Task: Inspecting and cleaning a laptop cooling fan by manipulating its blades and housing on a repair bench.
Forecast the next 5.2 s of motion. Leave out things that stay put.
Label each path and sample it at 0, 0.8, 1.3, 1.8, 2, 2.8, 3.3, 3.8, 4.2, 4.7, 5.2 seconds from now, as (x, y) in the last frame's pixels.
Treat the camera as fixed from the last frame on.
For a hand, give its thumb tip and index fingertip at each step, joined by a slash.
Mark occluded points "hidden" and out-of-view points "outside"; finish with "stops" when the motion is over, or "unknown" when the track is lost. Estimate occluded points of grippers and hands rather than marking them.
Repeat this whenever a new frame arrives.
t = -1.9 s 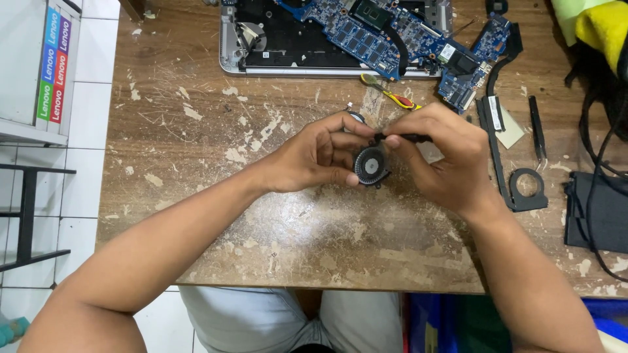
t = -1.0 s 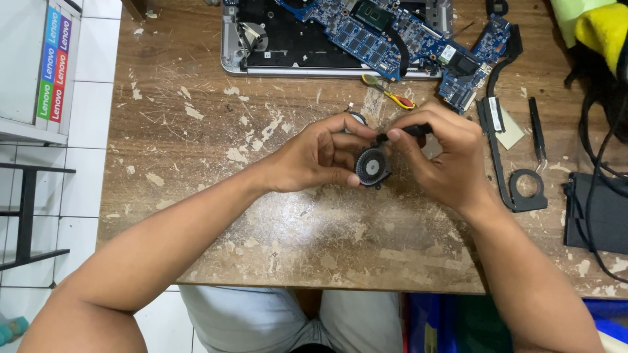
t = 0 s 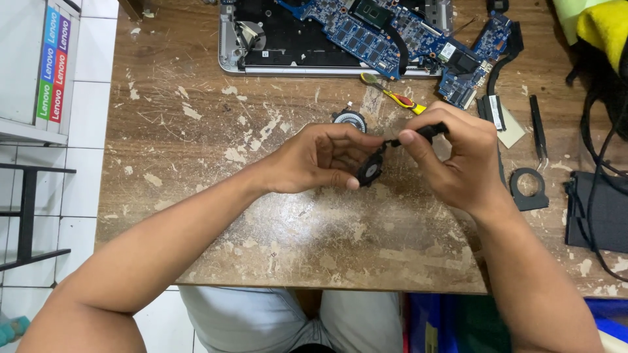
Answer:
small black laptop cooling fan: (371, 169) (371, 167) (364, 164) (362, 161) (359, 158) (360, 159) (361, 157) (365, 158) (366, 158) (370, 169) (371, 170)
thin black handheld tool: (420, 133) (422, 134) (417, 144) (406, 144) (406, 140) (404, 147) (404, 139) (413, 129) (409, 132) (425, 138) (413, 152)
left hand: (357, 186)/(379, 148) (361, 195)/(378, 150) (371, 188)/(374, 130) (367, 181)/(369, 136) (365, 177)/(367, 134) (366, 178)/(365, 137) (369, 180)/(368, 133) (372, 181)/(370, 130) (370, 183)/(371, 131) (367, 195)/(378, 128) (367, 194)/(378, 122)
right hand: (399, 130)/(399, 139) (400, 128)/(399, 134) (392, 138)/(392, 143) (382, 140)/(382, 140) (387, 136)/(387, 137) (381, 140)/(380, 141) (383, 133)/(381, 135) (393, 123)/(390, 124) (390, 123)/(388, 125) (404, 131)/(398, 134) (386, 147)/(385, 148)

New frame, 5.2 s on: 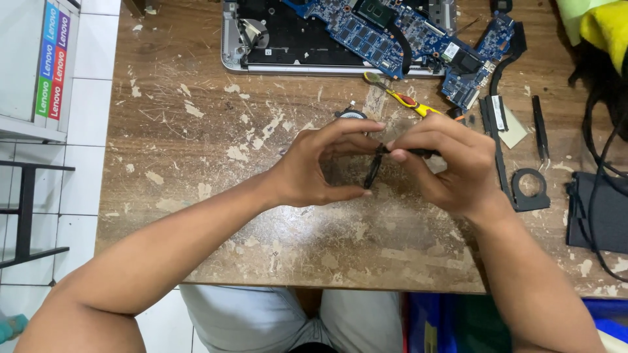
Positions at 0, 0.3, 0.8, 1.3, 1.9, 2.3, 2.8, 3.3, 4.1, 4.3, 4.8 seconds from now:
small black laptop cooling fan: (374, 169) (373, 168) (373, 167) (371, 167) (366, 153) (362, 145) (362, 149) (367, 161) (368, 152) (367, 149) (366, 147)
thin black handheld tool: (416, 151) (419, 141) (418, 143) (413, 143) (414, 141) (416, 131) (407, 148) (406, 155) (395, 162) (395, 160) (402, 152)
left hand: (369, 193)/(381, 121) (368, 193)/(382, 122) (368, 191)/(381, 120) (365, 190)/(380, 120) (357, 156)/(385, 122) (345, 138)/(379, 119) (349, 142)/(380, 124) (359, 155)/(386, 140) (361, 164)/(375, 129) (362, 161)/(373, 125) (359, 156)/(368, 119)
right hand: (389, 146)/(389, 147) (395, 136)/(395, 138) (393, 138)/(391, 138) (389, 138)/(385, 137) (394, 136)/(385, 133) (400, 125)/(393, 124) (384, 138)/(379, 137) (375, 143)/(369, 139) (368, 163)/(363, 162) (368, 161)/(364, 160) (375, 153)/(374, 152)

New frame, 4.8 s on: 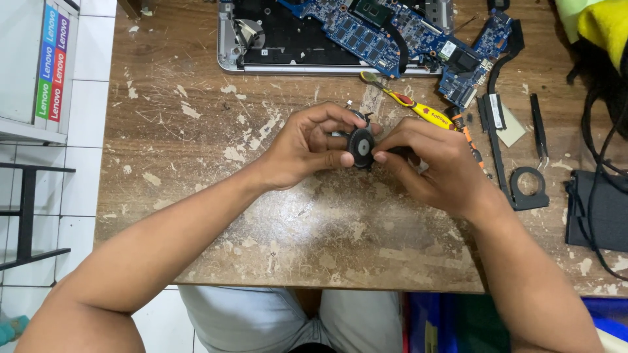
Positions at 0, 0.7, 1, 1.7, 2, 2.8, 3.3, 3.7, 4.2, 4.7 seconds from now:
small black laptop cooling fan: (362, 147) (362, 149) (362, 147) (362, 144) (363, 146) (364, 155) (364, 153) (368, 158) (366, 159) (364, 145)
left hand: (356, 156)/(364, 119) (355, 155)/(366, 122) (354, 153)/(363, 119) (357, 155)/(363, 118) (356, 160)/(363, 128) (353, 167)/(364, 135) (352, 163)/(362, 132) (357, 169)/(367, 138) (357, 166)/(369, 140) (355, 154)/(364, 124)
right hand: (371, 153)/(370, 151) (383, 139)/(382, 141) (380, 141)/(381, 144) (368, 156)/(364, 156) (365, 160)/(359, 156) (373, 139)/(371, 138) (377, 135)/(373, 133) (371, 146)/(368, 143) (366, 159)/(362, 154) (367, 165)/(364, 161)

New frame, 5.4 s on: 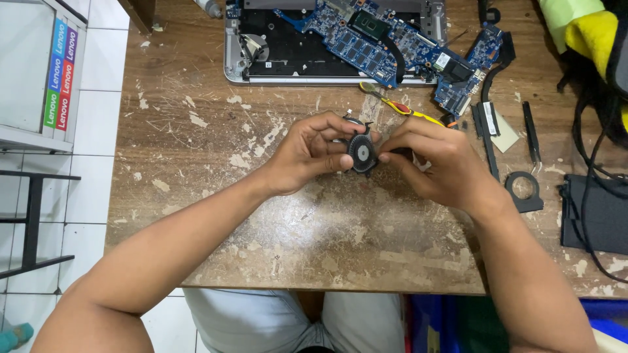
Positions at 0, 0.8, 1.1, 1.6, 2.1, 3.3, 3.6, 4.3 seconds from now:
small black laptop cooling fan: (362, 153) (364, 154) (369, 170) (372, 166) (372, 167) (354, 152) (355, 150) (358, 154)
thin black handheld tool: (400, 151) (392, 168) (392, 167) (393, 157) (400, 143) (384, 151) stops
left hand: (355, 160)/(365, 129) (358, 163)/(366, 131) (361, 178)/(370, 153) (359, 178)/(366, 152) (360, 176)/(370, 149) (362, 160)/(370, 130) (359, 160)/(370, 128) (349, 162)/(370, 133)
right hand: (377, 153)/(378, 153) (363, 168)/(361, 169) (364, 165)/(362, 162) (373, 149)/(370, 153) (387, 136)/(387, 140) (359, 151)/(361, 146) (365, 148)/(361, 146) (368, 151)/(366, 149)

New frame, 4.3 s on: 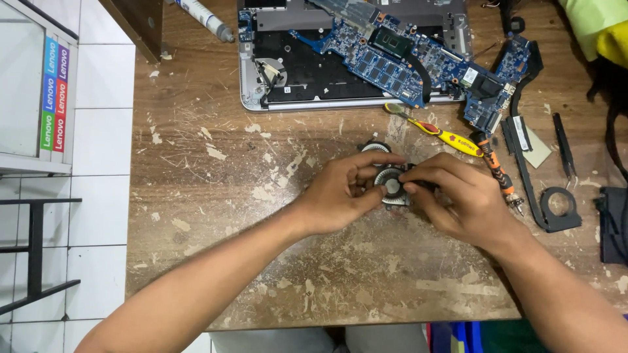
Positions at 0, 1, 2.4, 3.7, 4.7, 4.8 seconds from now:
thin black handheld tool: (424, 185) (417, 201) (423, 185) (417, 201) (420, 196) (424, 189)
right hand: (403, 182)/(401, 180) (397, 200)/(393, 197) (405, 186)/(401, 182) (397, 199)/(393, 197) (401, 193)/(396, 190) (406, 188)/(402, 185)

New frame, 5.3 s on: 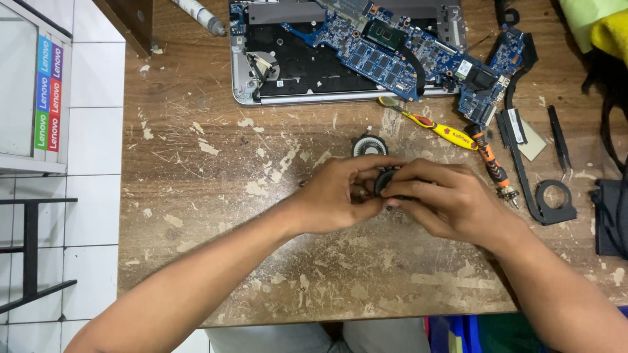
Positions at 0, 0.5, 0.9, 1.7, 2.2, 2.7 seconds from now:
thin black handheld tool: (406, 198) (413, 189) (425, 169) (414, 187) (423, 175) (409, 195)
left hand: (385, 204)/(407, 162) (385, 210)/(406, 162) (388, 203)/(397, 152) (392, 209)/(395, 165) (389, 203)/(391, 157) (390, 207)/(395, 164)
right hand: (388, 197)/(384, 195) (392, 188)/(385, 184) (402, 169)/(400, 168) (399, 188)/(388, 179) (404, 175)/(406, 169) (391, 198)/(385, 185)

